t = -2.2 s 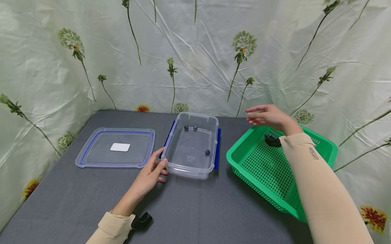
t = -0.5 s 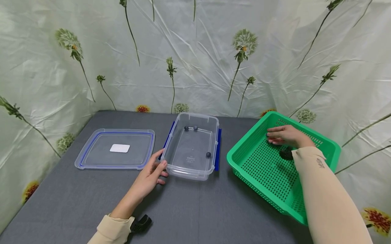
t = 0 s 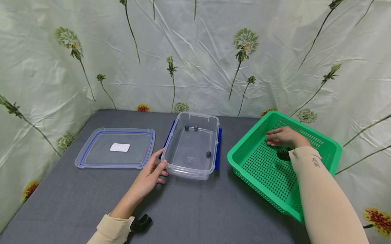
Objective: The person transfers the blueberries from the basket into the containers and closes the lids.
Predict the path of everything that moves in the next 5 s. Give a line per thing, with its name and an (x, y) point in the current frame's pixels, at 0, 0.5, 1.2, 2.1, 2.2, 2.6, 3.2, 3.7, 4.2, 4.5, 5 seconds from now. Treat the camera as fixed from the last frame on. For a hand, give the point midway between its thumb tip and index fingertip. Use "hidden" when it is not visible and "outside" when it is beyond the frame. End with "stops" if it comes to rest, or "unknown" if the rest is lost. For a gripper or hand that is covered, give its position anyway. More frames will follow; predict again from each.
blueberry: hidden hidden (273, 142) (275, 135) (275, 133) (267, 126) (249, 117) (234, 116) (222, 119) (218, 121) (210, 123)
right hand: (266, 135) (274, 135) (273, 142) (275, 131) (274, 129) (267, 121) (247, 116) (232, 116) (220, 119) (216, 120) (208, 123)

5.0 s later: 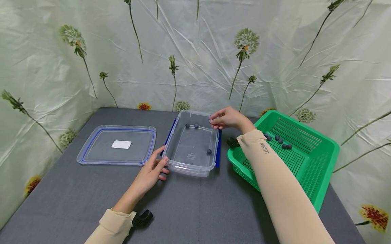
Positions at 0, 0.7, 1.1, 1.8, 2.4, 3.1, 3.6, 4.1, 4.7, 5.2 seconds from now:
right hand: (208, 121) (212, 119) (219, 116) (233, 117) (247, 119) (263, 121) (267, 126) (265, 130) (263, 133) (265, 136)

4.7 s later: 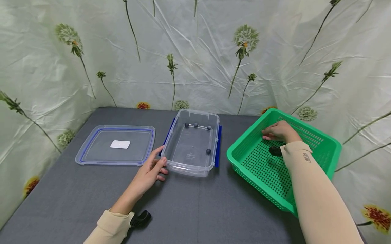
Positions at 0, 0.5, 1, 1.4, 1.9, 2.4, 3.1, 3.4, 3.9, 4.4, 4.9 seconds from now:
blueberry: hidden hidden hidden (270, 139) (270, 131) (267, 123) (251, 116) (243, 116) (226, 117) (214, 122) (209, 124)
right hand: (263, 132) (265, 135) (269, 137) (269, 136) (268, 129) (264, 121) (249, 115) (240, 115) (223, 117) (211, 122) (206, 123)

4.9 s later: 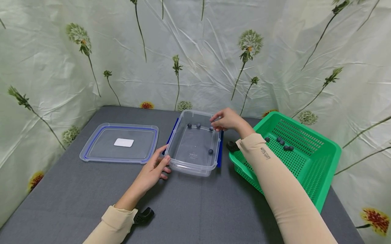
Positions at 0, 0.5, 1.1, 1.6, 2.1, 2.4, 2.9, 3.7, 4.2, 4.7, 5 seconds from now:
blueberry: (213, 124) (214, 132) stops
right hand: (209, 123) (208, 122) (212, 121) (219, 118) (231, 115) (239, 114) (252, 114) (267, 121) (272, 125) (271, 134) (269, 137)

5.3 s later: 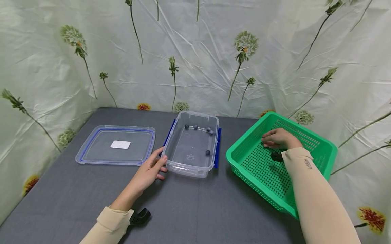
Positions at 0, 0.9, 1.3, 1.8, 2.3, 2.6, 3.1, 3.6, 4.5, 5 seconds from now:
blueberry: (264, 142) (271, 132) (266, 125) (252, 117) (235, 117) (224, 119) (215, 122) (209, 123) (206, 128) (211, 137)
right hand: (263, 139) (268, 132) (264, 124) (251, 116) (234, 117) (222, 120) (213, 122) (206, 122) (201, 122) (206, 120)

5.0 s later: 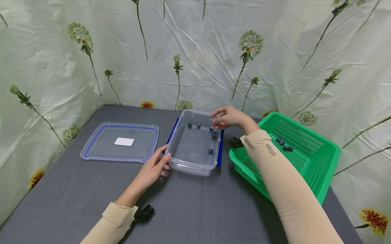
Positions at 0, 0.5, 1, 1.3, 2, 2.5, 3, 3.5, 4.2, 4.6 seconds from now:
right hand: (210, 119) (220, 117) (231, 115) (237, 115) (253, 119) (266, 122) (277, 131) (280, 135) (277, 140) (272, 141)

